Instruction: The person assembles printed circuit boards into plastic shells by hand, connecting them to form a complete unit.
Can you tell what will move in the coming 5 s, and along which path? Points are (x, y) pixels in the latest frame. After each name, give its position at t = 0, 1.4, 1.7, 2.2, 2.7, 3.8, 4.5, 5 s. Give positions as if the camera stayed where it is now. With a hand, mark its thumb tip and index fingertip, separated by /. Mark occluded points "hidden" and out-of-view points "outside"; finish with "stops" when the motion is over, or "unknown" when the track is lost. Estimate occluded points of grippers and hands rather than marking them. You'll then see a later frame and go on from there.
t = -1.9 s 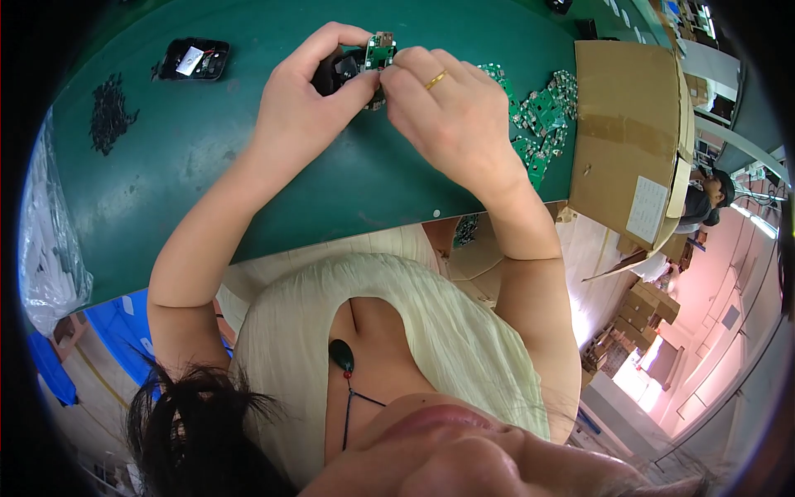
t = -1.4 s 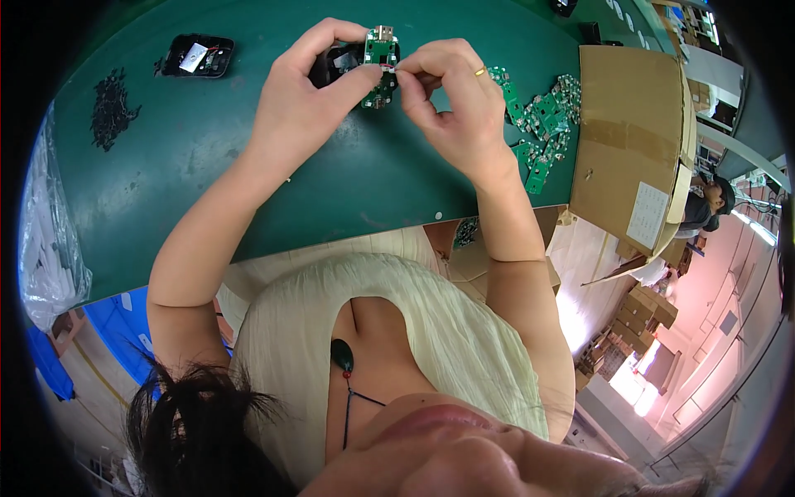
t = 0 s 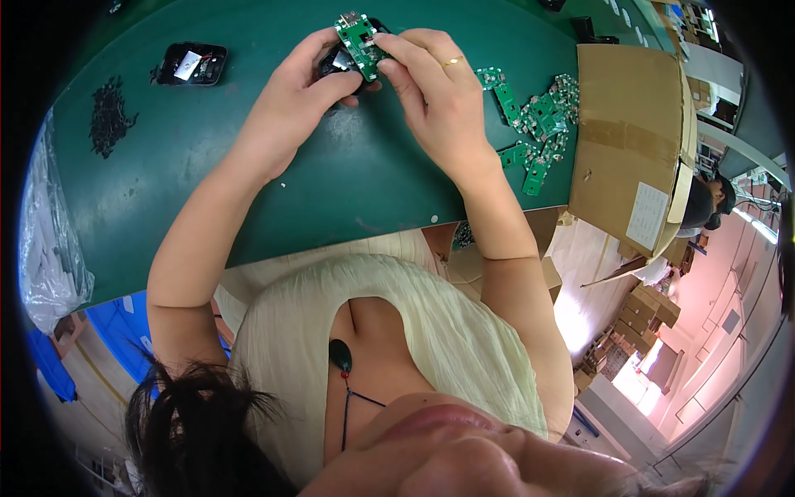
black plastic shell: (345, 57) (337, 60) (333, 54) (349, 65) (367, 60) (360, 61) stops
green circuit board: (360, 46) (346, 71) (338, 83) (361, 78) (375, 62) stops
left hand: (362, 68)/(362, 35) (335, 48)/(347, 43) (335, 46)/(343, 41) (342, 57)/(343, 35) (349, 51)/(362, 34) (354, 58)/(357, 36) (360, 62)/(362, 42) (358, 64)/(358, 40)
right hand: (387, 63)/(390, 32) (345, 116)/(372, 56) (350, 107)/(360, 61) (369, 94)/(366, 81) (381, 66)/(390, 61) (381, 63)/(393, 61) (381, 59)/(391, 61) (374, 69)/(382, 65)

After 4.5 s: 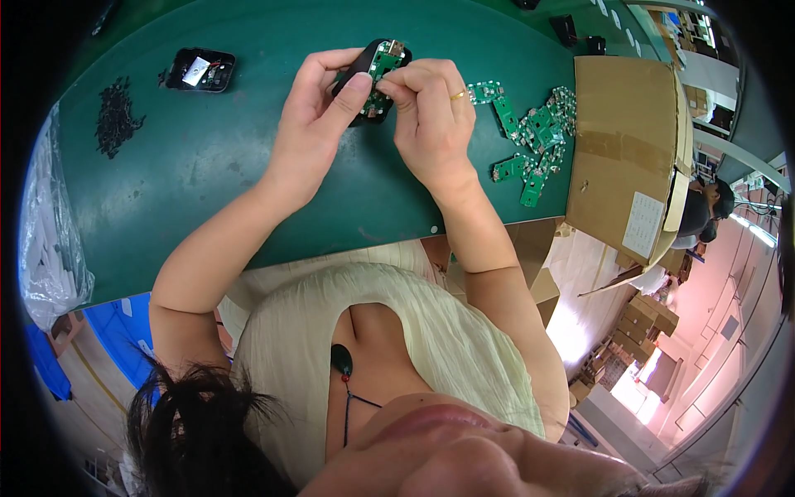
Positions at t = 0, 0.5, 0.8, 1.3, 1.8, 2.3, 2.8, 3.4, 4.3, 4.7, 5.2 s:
black plastic shell: (370, 78) (367, 76) (368, 73) (367, 77) (353, 77) (352, 77) (348, 76) (354, 78) (366, 89) (383, 57) outside
green circuit board: (381, 78) (382, 74) (370, 72) (368, 77) (365, 75) (369, 76) (367, 72) (366, 73) (379, 84) (387, 58) outside
left hand: (366, 75)/(368, 55) (363, 77)/(364, 53) (348, 61)/(357, 50) (365, 77)/(371, 59) (358, 93)/(359, 60) (357, 98)/(351, 58) (360, 94)/(350, 56) (362, 88)/(362, 52) (364, 87)/(364, 62) (364, 57)/(361, 36) outside
right hand: (386, 72)/(395, 75) (378, 82)/(387, 78) (370, 92)/(380, 68) (390, 87)/(394, 75) (380, 93)/(389, 85) (376, 96)/(386, 90) (370, 95)/(376, 85) (370, 88)/(381, 78) (381, 80)/(372, 54) (382, 58)/(384, 26) outside

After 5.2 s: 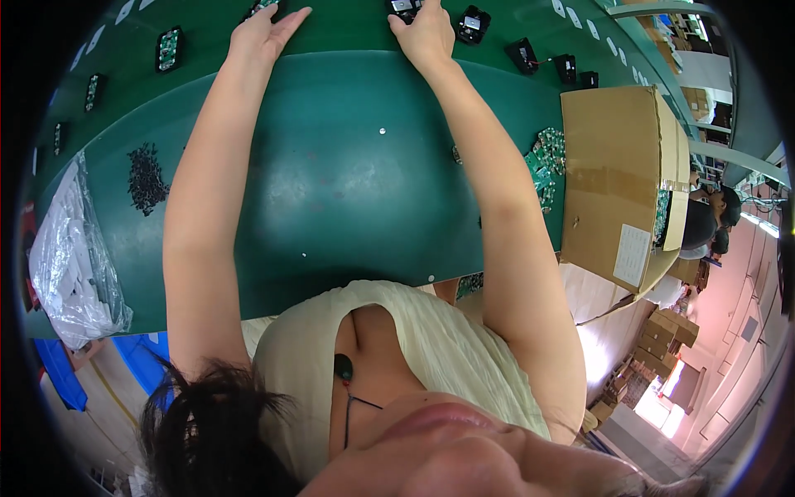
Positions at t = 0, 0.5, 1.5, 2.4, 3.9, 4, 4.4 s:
black plastic shell: (258, 14) (275, 17) (275, 17) hidden hidden hidden hidden
black plastic shell: (405, 7) (355, 132) (316, 155) (306, 157) (322, 169) stops
green circuit board: (474, 145) (474, 145) (406, 137) (341, 156) (344, 166) stops
left hand: (265, 6)/(272, 10) (372, 115)/(375, 121) (311, 142)/(318, 138) (305, 139)/(309, 134) (337, 160)/(337, 152) stops
right hand: (393, 15)/outside (381, 155)/(375, 139) (405, 141)/(421, 127) (355, 166)/(359, 139) (353, 161)/(361, 144) (360, 159)/(361, 144) (369, 142)/(370, 130)

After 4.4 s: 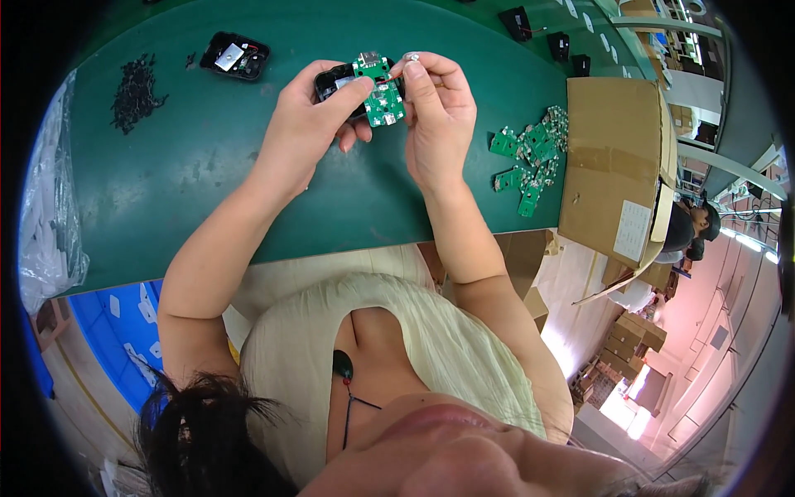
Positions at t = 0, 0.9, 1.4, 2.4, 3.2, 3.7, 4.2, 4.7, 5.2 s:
black plastic shell: (349, 88) (319, 93) (312, 94) (315, 97) (345, 99) (327, 113) (345, 103) (364, 92) (360, 92)
green circuit board: (378, 89) (357, 99) (355, 100) (346, 100) (371, 90) (348, 115) (362, 107) (370, 96) (374, 94)
left hand: (371, 78)/(367, 79) (356, 77)/(342, 70) (356, 75)/(340, 73) (348, 76)/(332, 69) (351, 58)/(355, 46) (325, 96)/(346, 85) (352, 76)/(358, 66) (359, 70)/(376, 64) (373, 86)/(372, 71)
right hand: (412, 65)/(413, 55) (386, 73)/(384, 63) (384, 79)/(394, 70) (386, 86)/(385, 79) (366, 88)/(390, 35) (347, 130)/(376, 64) (382, 105)/(380, 86) (392, 81)/(399, 73) (394, 76)/(400, 79)

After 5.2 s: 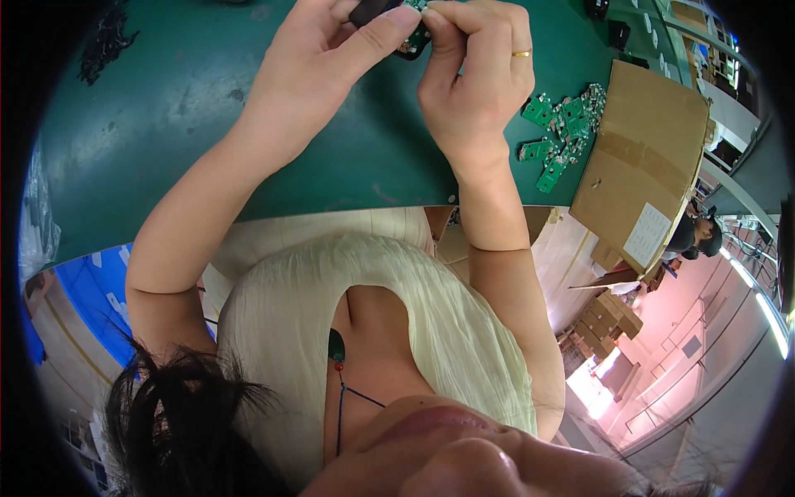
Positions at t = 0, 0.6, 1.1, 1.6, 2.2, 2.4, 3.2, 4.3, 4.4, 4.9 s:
black plastic shell: (383, 21) (389, 22) (367, 33) (382, 28) outside hidden hidden hidden hidden hidden
green circuit board: (415, 25) (412, 16) (378, 28) (385, 24) hidden hidden hidden hidden hidden hidden
black plastic shell: hidden hidden hidden hidden outside outside hidden (391, 11) (391, 21) (399, 51)
green circuit board: (538, 111) (538, 111) (538, 111) (538, 111) (538, 111) (538, 111) (538, 111) (538, 109) (535, 106) (464, 10)
left hand: (403, 16)/outside (428, 22)/outside (355, 14)/outside (377, 14)/outside (363, 21)/outside (380, 10)/outside (390, 47)/outside (376, 16)/outside (374, 29)/(372, 16) (400, 22)/(414, 17)
right hand: (433, 8)/(444, 13) (431, 32)/(436, 7) (394, 37)/(399, 7) (386, 43)/outside outside unknown

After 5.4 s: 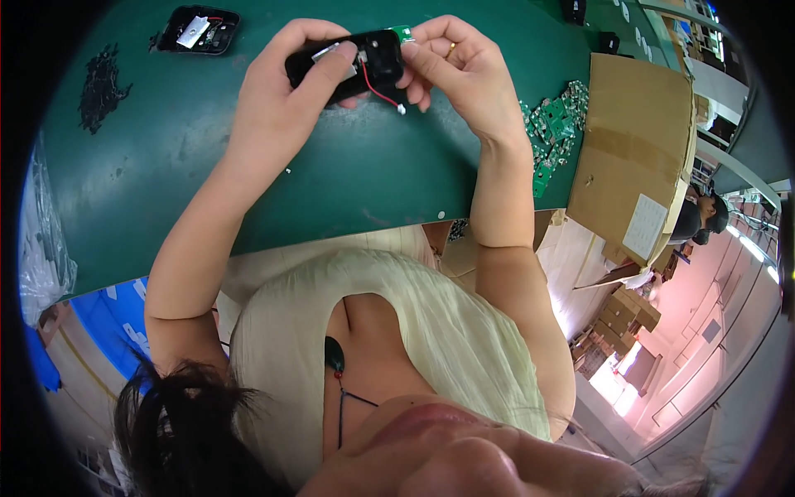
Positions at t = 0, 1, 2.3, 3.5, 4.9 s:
black plastic shell: (345, 67) (318, 43) (331, 67) (314, 82) (321, 77)
green circuit board: (400, 37) (351, 39) (370, 69) (350, 74) hidden
left hand: (354, 45)/(352, 40) (308, 27)/(332, 24) (360, 72)/(351, 59) (342, 75)/(347, 29) (364, 70)/(363, 23)
right hand: (408, 47)/(405, 47) (389, 59)/(387, 51) (384, 50)/(387, 30) (380, 73)/(384, 55) (378, 54)/(374, 47)

